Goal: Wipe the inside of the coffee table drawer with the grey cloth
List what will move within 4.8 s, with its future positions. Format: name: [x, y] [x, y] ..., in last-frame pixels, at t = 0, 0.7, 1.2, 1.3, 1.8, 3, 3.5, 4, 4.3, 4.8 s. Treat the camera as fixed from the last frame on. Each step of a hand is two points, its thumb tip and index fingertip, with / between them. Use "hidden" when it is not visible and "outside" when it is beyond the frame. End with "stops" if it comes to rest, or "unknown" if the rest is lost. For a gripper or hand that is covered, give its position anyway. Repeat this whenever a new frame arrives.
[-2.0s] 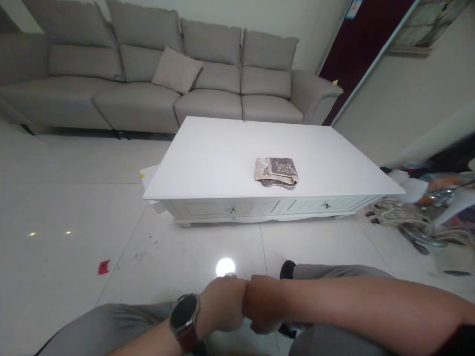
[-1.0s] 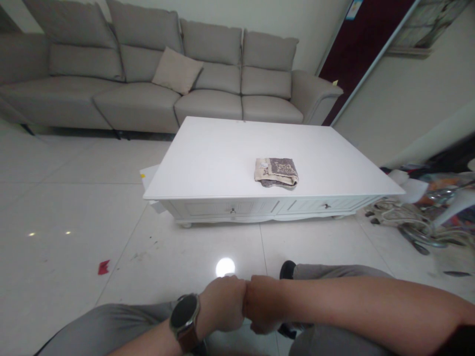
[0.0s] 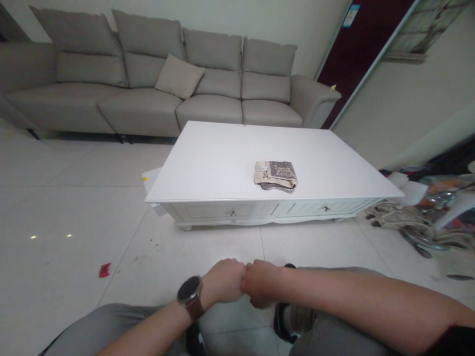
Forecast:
white-fronted wooden drawer: [227, 211] [227, 211] [228, 213] [229, 213] [229, 217] [235, 231] [232, 232] [233, 236] [233, 238] [234, 243]
left hand: [244, 286]/[243, 286] [235, 230]/[234, 213] [240, 223]/[237, 216] [240, 226]/[237, 217] [238, 239]/[237, 225] [245, 242]/[246, 231] [239, 255]/[239, 244] [239, 259]/[240, 247] [240, 260]/[240, 250] [239, 264]/[240, 262]
right hand: [252, 300]/[244, 292] [259, 237]/[248, 224] [271, 227]/[260, 213] [274, 219]/[265, 208] [279, 188]/[277, 176] [275, 185]/[274, 174] [282, 182]/[278, 182] [283, 189]/[280, 185] stops

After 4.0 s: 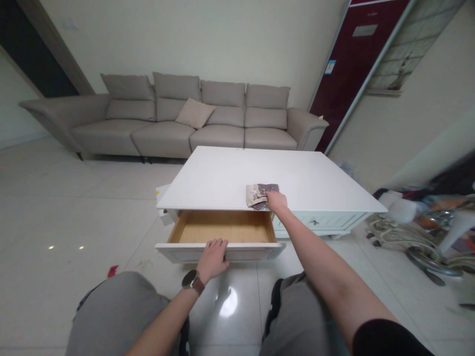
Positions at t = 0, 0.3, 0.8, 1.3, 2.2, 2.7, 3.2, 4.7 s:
grey patterned cloth: [261, 195] [261, 196] [261, 196] [262, 199] [239, 255] [194, 228] hidden [233, 237]
white-fronted wooden drawer: [220, 237] [220, 239] [221, 244] [221, 252] [208, 276] [221, 256] [226, 247] [226, 247]
left hand: [226, 260]/[227, 250] [226, 261]/[227, 253] [225, 264]/[227, 264] [222, 285]/[227, 277] [234, 255]/[238, 246] [197, 222]/[194, 224] unknown
right hand: [268, 201]/[266, 198] [270, 202]/[267, 199] [269, 201]/[267, 199] [269, 204]/[267, 200] [260, 249]/[251, 247] [245, 270]/[242, 259] [239, 285]/[234, 277] [271, 245]/[268, 239]

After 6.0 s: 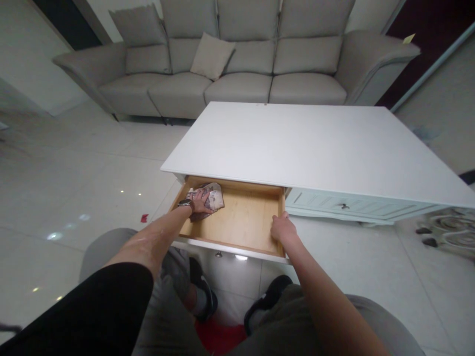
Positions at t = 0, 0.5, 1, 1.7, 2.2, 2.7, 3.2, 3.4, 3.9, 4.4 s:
grey patterned cloth: [206, 200] [207, 196] [213, 197] [263, 204] [262, 208] [258, 228] [232, 221] [216, 219] [200, 215] [204, 206]
left hand: [214, 213]/[210, 192] [207, 209]/[211, 191] [218, 211]/[218, 193] [274, 221]/[273, 201] [271, 223]/[270, 209] [263, 248]/[267, 227] [230, 240]/[238, 219] [211, 237]/[220, 217] [192, 236]/[208, 210] [195, 222]/[211, 199]

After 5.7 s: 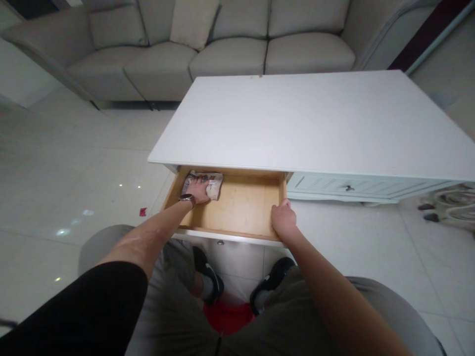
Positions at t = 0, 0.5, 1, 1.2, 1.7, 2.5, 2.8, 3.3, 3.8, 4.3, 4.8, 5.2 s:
grey patterned cloth: [203, 186] [225, 188] [265, 190] [265, 194] [263, 208] [263, 216] [256, 212] [228, 208] [196, 207] [198, 207] [200, 198] [201, 189]
left hand: [210, 197]/[212, 179] [229, 199]/[234, 182] [270, 204]/[276, 187] [270, 208]/[275, 189] [262, 216]/[273, 204] [257, 228]/[272, 210] [249, 224]/[267, 204] [222, 223]/[237, 200] [191, 221]/[207, 195] [194, 227]/[203, 197] [197, 211]/[203, 187] [200, 203]/[206, 179]

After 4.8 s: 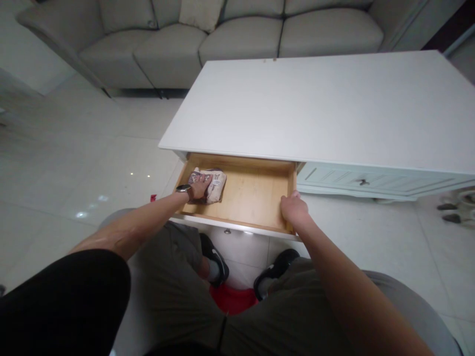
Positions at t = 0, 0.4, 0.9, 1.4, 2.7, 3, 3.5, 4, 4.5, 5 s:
grey patterned cloth: [208, 186] [209, 177] [209, 176] [213, 178] [274, 184] [273, 185] [271, 194] [269, 208] [259, 204] [218, 198]
left hand: [205, 199]/[211, 176] [208, 191]/[214, 168] [208, 189]/[214, 167] [212, 190]/[219, 168] [275, 198]/[277, 178] [273, 194]/[279, 176] [267, 203]/[279, 183] [267, 219]/[277, 199] [250, 217]/[265, 194] [208, 208]/[224, 186]

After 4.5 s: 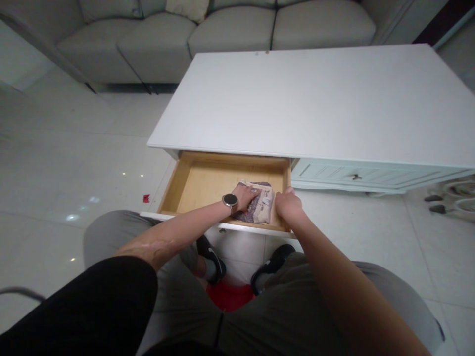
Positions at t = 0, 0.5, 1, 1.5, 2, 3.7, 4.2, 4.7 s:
grey patterned cloth: [254, 202] [213, 196] [198, 194] [201, 184] [205, 174] hidden [279, 169] [283, 174]
left hand: [245, 214]/[260, 191] [203, 207]/[219, 184] [190, 199]/[204, 181] [194, 187]/[206, 172] [200, 176]/[206, 166] unknown
right hand: [283, 198]/[281, 198] [284, 198]/[281, 198] [284, 199]/[281, 199] [283, 198]/[281, 198] [284, 197]/[282, 197] [283, 201]/[280, 200] [284, 197]/[281, 195] [297, 186]/[296, 182]

